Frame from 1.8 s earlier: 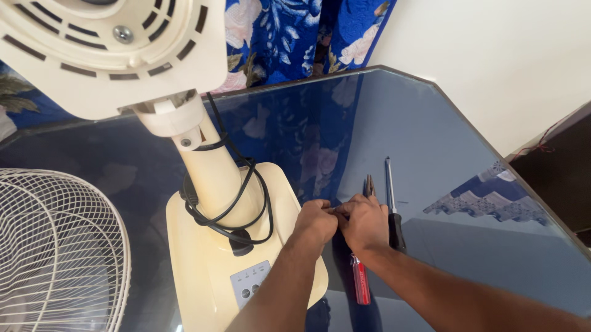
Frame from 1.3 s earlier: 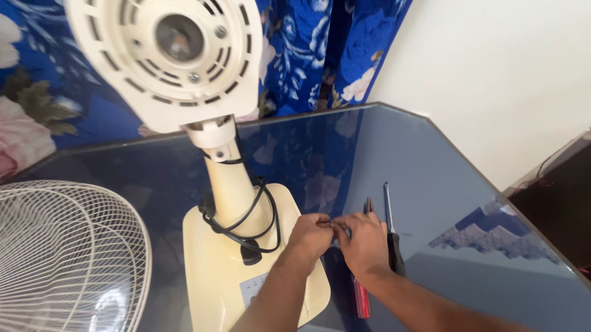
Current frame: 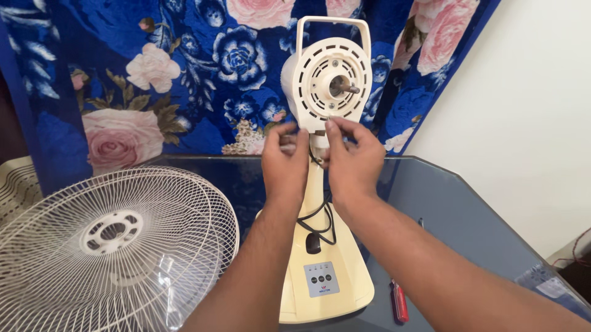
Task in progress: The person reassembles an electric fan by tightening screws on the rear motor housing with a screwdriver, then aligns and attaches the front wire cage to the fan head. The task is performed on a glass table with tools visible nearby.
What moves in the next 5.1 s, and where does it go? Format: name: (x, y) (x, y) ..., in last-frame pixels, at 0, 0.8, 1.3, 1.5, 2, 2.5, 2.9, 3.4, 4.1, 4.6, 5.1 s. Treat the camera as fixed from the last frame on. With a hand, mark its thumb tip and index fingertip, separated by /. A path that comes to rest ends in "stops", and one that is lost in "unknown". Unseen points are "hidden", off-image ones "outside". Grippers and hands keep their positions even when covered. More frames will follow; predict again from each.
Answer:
small metal screw: (326, 120) hidden hidden hidden hidden (323, 97) hidden hidden (319, 92) stops
left hand: (306, 131)/(296, 127) (313, 51)/(322, 55) (311, 54)/(319, 48) (309, 56)/(318, 49) (309, 69)/(309, 56) (317, 101)/(308, 78) (315, 99)/(308, 73) (319, 99)/(296, 57) (321, 98)/(300, 63) stops
right hand: (327, 124)/(328, 122) (326, 95)/(325, 96) (328, 88)/(325, 97) (325, 94)/(325, 101) (328, 94)/(325, 102) (331, 89)/(329, 100) (335, 98)/(326, 108) (335, 116)/(354, 113) (323, 101)/(326, 98) stops

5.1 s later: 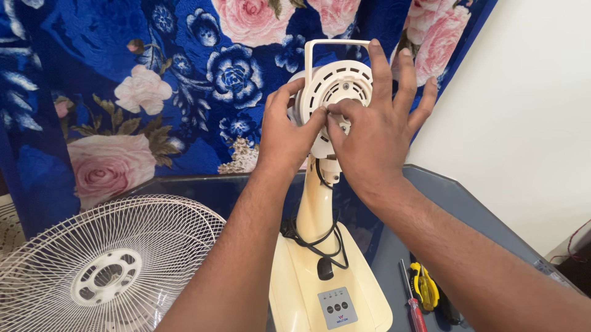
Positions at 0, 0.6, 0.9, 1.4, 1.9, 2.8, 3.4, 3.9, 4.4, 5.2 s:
left hand: (322, 112)/(304, 81) (318, 114)/(303, 79) (317, 113)/(302, 79) (316, 114)/(302, 79) (316, 116)/(302, 79) (315, 117)/(301, 79) (313, 117)/(300, 80) (314, 117)/(300, 79) (314, 116)/(302, 79) (382, 244)/(379, 244)
right hand: (328, 116)/(336, 115) (323, 117)/(334, 114) (322, 118)/(335, 107) (326, 116)/(336, 113) (326, 117)/(336, 112) (329, 119)/(329, 108) (327, 118)/(331, 110) (328, 119)/(331, 111) (326, 118)/(333, 111) (401, 283)/(419, 282)

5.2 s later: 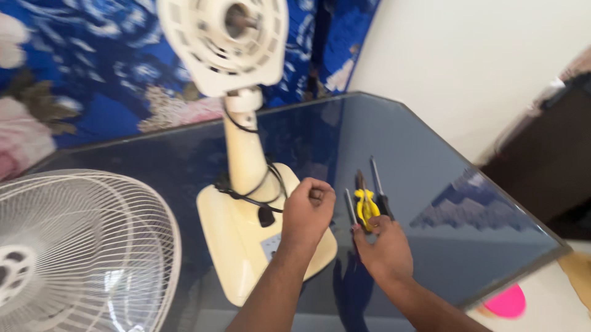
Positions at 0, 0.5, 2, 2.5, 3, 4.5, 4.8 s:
red-handled screwdriver: (352, 210) (357, 243) (272, 102) (272, 95) (271, 91) (280, 75) (271, 72)
left hand: (331, 192)/(328, 192) (361, 207)/(354, 200) (215, 38)/(228, 49) (212, 36)/(232, 43) (213, 35)/(229, 40) (213, 21)/(230, 29) (207, 20)/(224, 27)
right hand: (355, 226)/(373, 221) (352, 233)/(363, 236) (256, 123)/(254, 103) (256, 118)/(253, 81) (257, 118)/(256, 71) (290, 27)/(267, 69) (261, 107)/(277, 58)

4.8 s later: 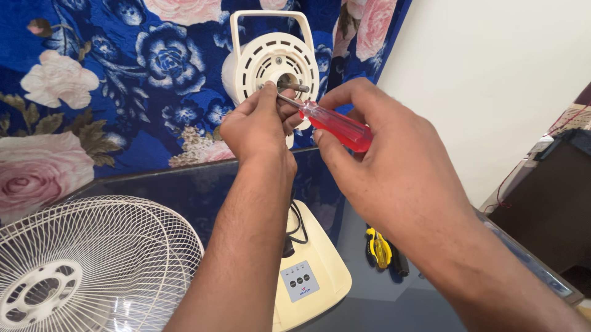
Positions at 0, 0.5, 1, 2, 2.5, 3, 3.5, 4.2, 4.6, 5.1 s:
red-handled screwdriver: (325, 119) (313, 106) (320, 110) (321, 118) (317, 109) (318, 120) (309, 115) (311, 118) (317, 124) (319, 113)
right hand: (323, 140)/(332, 111) (320, 99)/(323, 105) (350, 117)/(340, 110) (319, 125)/(321, 113) (335, 110)/(311, 110) (315, 149)/(313, 106) (323, 114)/(317, 102) (331, 139)/(326, 125) (315, 165)/(317, 92) (332, 123)/(334, 106)

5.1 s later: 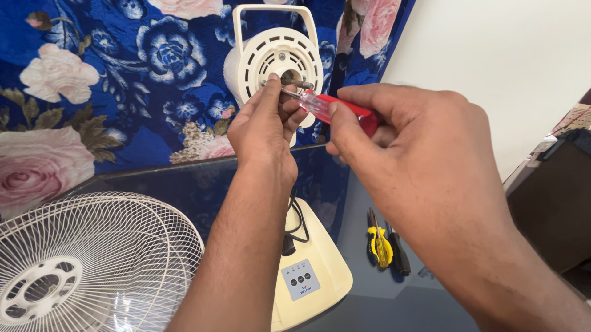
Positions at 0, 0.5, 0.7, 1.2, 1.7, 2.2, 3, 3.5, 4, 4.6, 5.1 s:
red-handled screwdriver: (323, 107) (324, 112) (320, 111) (322, 118) (313, 119) (317, 127) (317, 123) (321, 122) (319, 118) (318, 123) (311, 120)
right hand: (337, 117)/(339, 100) (363, 108)/(335, 117) (364, 124)/(349, 122) (318, 151)/(337, 87) (319, 136)/(328, 127) (340, 114)/(315, 130) (310, 164)/(355, 66) (326, 145)/(337, 125) (345, 107)/(333, 116) (342, 131)/(315, 130) (321, 170)/(314, 120)

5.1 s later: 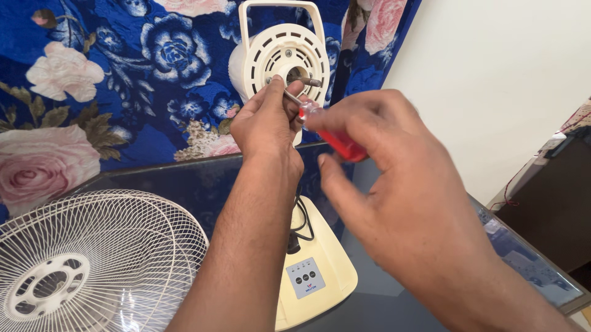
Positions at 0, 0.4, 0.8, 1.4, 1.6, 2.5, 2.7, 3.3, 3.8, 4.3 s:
red-handled screwdriver: (316, 116) (329, 111) (318, 114) (322, 110) (319, 109) (313, 114) (320, 114) (330, 117) (325, 115) (325, 123)
right hand: (326, 166)/(319, 116) (338, 137)/(343, 108) (337, 117)/(326, 119) (372, 122)/(340, 120) (353, 121)/(343, 115) (338, 115)/(329, 111) (348, 108)/(325, 121) (340, 126)/(354, 100) (340, 128)/(345, 117) (349, 104)/(326, 120)

